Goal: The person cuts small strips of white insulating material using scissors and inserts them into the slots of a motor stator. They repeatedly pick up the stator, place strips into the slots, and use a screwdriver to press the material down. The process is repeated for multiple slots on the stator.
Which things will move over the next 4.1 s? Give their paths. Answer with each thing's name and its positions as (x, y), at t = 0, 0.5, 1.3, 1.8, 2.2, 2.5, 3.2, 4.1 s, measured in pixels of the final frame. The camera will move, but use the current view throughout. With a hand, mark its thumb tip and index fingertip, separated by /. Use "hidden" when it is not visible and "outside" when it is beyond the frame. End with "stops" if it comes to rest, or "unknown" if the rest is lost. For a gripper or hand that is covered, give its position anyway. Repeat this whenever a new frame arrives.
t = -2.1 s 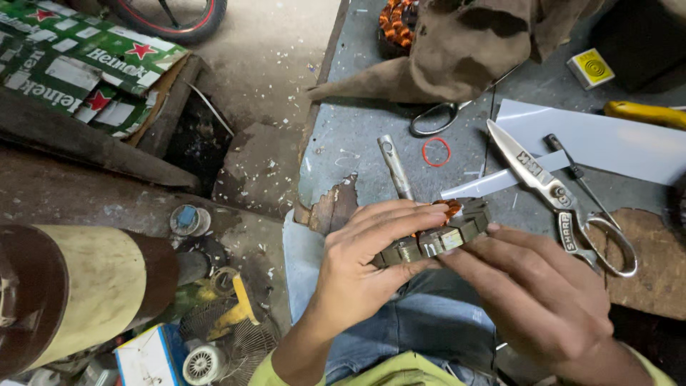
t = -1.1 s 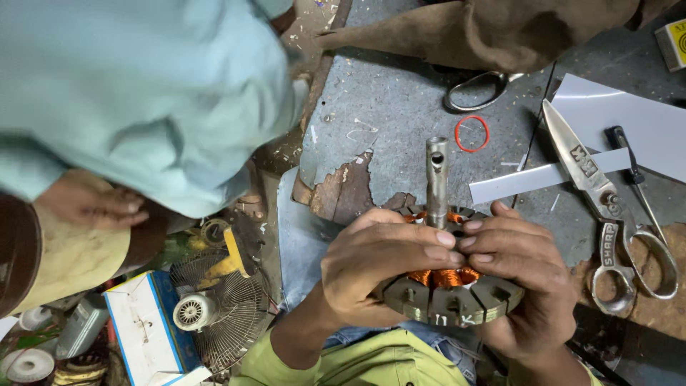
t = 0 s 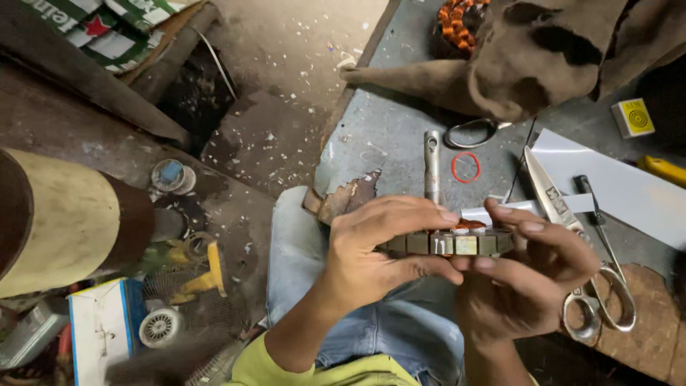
motor stator with copper coils and empty outer slots: (445, 240) (453, 235) (440, 278) (406, 275) (371, 212) (396, 202) (438, 213) (436, 213)
black-handled screwdriver: (599, 221) (599, 221) (599, 221) (599, 221) (593, 227) (650, 252) (609, 278) (635, 274)
left hand: (453, 273)/(442, 217) (463, 266)/(455, 216) (438, 302)/(427, 260) (404, 264)/(370, 216) (376, 223)/(348, 177) (401, 222)/(385, 183) (450, 247)/(446, 191) (448, 231)/(444, 193)
right hand: (450, 260)/(494, 255) (478, 236)/(483, 242) (449, 310)/(491, 283) (449, 295)/(469, 259) (598, 249)/(609, 244) (630, 260)/(657, 265) (599, 277)/(651, 269) (600, 264)/(638, 258)

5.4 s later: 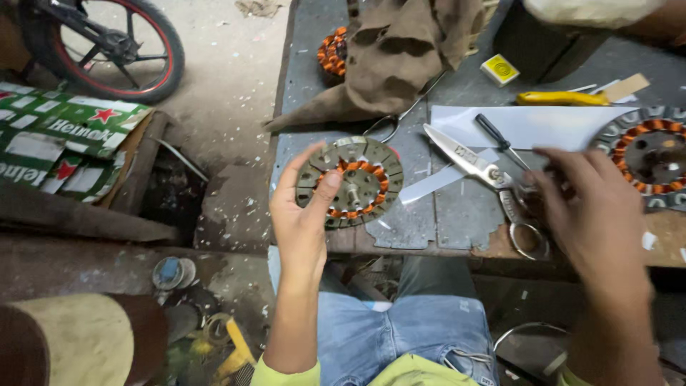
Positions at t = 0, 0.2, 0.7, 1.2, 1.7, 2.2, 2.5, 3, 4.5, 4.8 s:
large silver scissors: (493, 175) (493, 175) (520, 177) (602, 218) (579, 240) (541, 214) (552, 226) (536, 305) (441, 293) (443, 297)
narrow white insulation strip: (439, 179) (439, 179) (439, 179) (454, 175) (445, 183) (456, 179) (446, 199) (454, 214) (452, 192) (452, 192)
wide white insulation sheet: (525, 128) (525, 128) (525, 128) (525, 128) (525, 128) (524, 118) (502, 102) stops
left hand: (335, 175)/(320, 150) (333, 183)/(297, 151) (424, 263)/(403, 194) (420, 265)/(403, 197) (413, 260)/(413, 220) (420, 262)/(412, 212) (393, 265)/(407, 231) (398, 234)/(392, 219) (409, 236)/(395, 201) (406, 239)/(392, 203)
right hand: (535, 186)/(542, 155) (530, 236)/(521, 196) (538, 237)/(548, 183) (553, 256)/(593, 235) (537, 274)/(572, 246) (538, 272)/(563, 223) (541, 281)/(567, 225) (504, 339)/(517, 295) (443, 347)/(439, 287) (440, 338)/(442, 285)

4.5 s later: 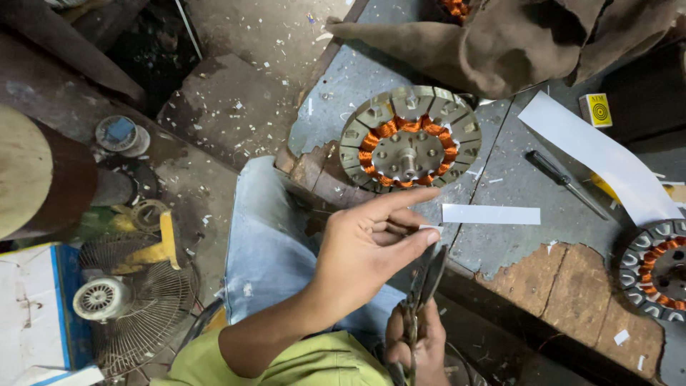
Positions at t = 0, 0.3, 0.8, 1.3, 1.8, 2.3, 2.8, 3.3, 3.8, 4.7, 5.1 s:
motor stator with copper coils and empty outer slots: (409, 142) (409, 142) (409, 142) (409, 142) (409, 142) (406, 171) (416, 204) (427, 208) (431, 202) (435, 213) (441, 215)
large silver scissors: (416, 300) (411, 303) (523, 280) (532, 205) stops
small white insulation piece: (431, 229) (427, 232) (432, 260) (437, 296) (435, 271) (434, 249) (432, 229) (438, 234) (447, 226) (439, 234) hidden
left hand: (430, 238)/(434, 193) (426, 240)/(431, 195) (476, 372)/(504, 356) (431, 297)/(443, 285) (425, 248)/(416, 218) (394, 190)/(397, 145) (403, 235)/(408, 185) (413, 239)/(427, 194) (420, 225)/(436, 186) (418, 236)/(438, 194) (421, 237)/(441, 194)
right hand: (384, 345)/(406, 288) (382, 333)/(407, 287) (469, 342)/(504, 291) (546, 267)/(567, 227) (468, 272)/(456, 264) (474, 276)/(499, 257) (433, 239)/(442, 231) (440, 242)/(453, 229) (447, 257)/(449, 222) (460, 262)/(452, 227) (463, 256)/(457, 218)

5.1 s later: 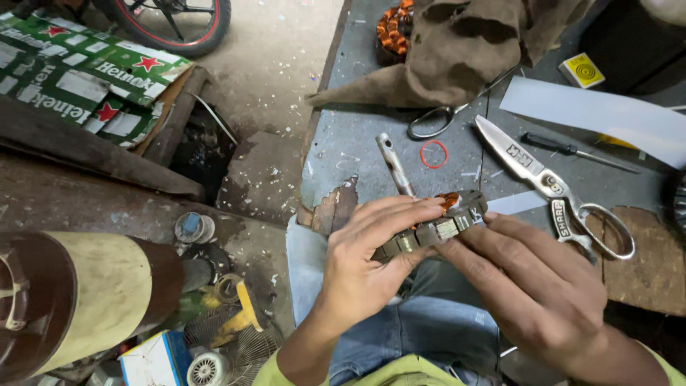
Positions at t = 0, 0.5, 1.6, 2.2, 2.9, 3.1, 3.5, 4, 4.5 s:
motor stator with copper coils and empty outer slots: (432, 227) (428, 226) (428, 257) (429, 227) (424, 245) (420, 253) (412, 244) (416, 210) (417, 200)
black-handled screwdriver: (576, 151) (576, 151) (576, 151) (576, 151) (576, 151) (576, 151) (576, 151) (580, 154) (639, 203)
left hand: (431, 250)/(431, 208) (428, 249)/(430, 206) (432, 282)/(416, 237) (447, 254)/(414, 190) (442, 271)/(407, 211) (433, 274)/(406, 235) (409, 253)/(374, 215) (412, 224)/(399, 183) (433, 227)/(412, 173)
right hand: (468, 258)/(445, 227) (462, 251)/(455, 225) (455, 253)/(458, 239) (449, 235)/(466, 236) (450, 252)/(477, 223) (442, 266)/(473, 253) (444, 246)/(462, 228) (600, 169)/(603, 151) (593, 203)/(622, 183)

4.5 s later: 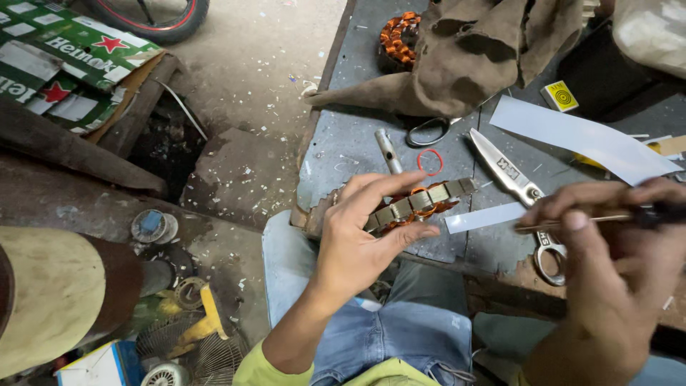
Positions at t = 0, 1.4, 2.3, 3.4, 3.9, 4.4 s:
motor stator with copper coils and empty outer slots: (420, 205) (413, 203) (391, 180) (400, 184) stops
large silver scissors: (531, 195) (531, 195) (531, 195) (571, 285) (458, 338) (444, 333)
black-handled screwdriver: (627, 217) (560, 208) (571, 178) (558, 179) stops
narrow white insulation strip: (486, 217) (486, 217) (486, 217) (491, 259) (516, 260) (479, 216)
left hand: (434, 233)/(418, 179) (428, 219)/(416, 185) (382, 165)/(374, 141) (433, 270)/(444, 248) (443, 264)/(443, 239) (442, 263)/(441, 234)
right hand: (584, 215)/(610, 199) (540, 201)/(559, 192) (571, 185)/(579, 168) (516, 304)/(560, 269) outside/(452, 323) (425, 379)/(434, 320)

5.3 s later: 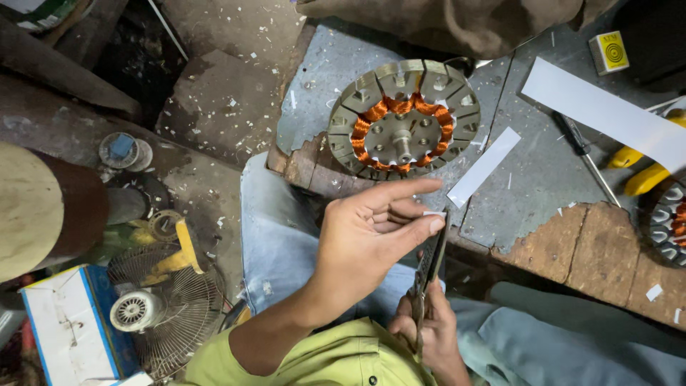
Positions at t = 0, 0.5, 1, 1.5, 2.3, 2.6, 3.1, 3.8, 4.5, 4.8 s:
motor stator with copper coils and empty outer slots: (404, 121) (404, 121) (404, 121) (404, 135) (438, 197) (433, 198) (433, 191) (436, 193) (455, 204) (421, 227)
large silver scissors: (422, 284) (529, 188) (534, 171) stops
small white insulation piece: (434, 216) (404, 257) (390, 264) (492, 268) (442, 213) (440, 218) (450, 210) (441, 217) hidden hidden
left hand: (434, 225)/(438, 183) (395, 253)/(402, 238) (349, 247)/(348, 229) (351, 135)/(330, 62) (419, 217)/(422, 152) (420, 223)/(426, 174) (426, 212)/(436, 171) (416, 222)/(434, 174) (402, 222)/(420, 170) (419, 253)/(417, 172)
right hand: (392, 320)/(411, 276) (501, 248)/(563, 186) (465, 318)/(478, 281) (500, 281)/(514, 266) (448, 225)/(458, 218) (447, 222)/(459, 218) (449, 231)/(453, 202) (463, 251)/(455, 211) (447, 246)/(466, 212) (426, 227)/(451, 186)

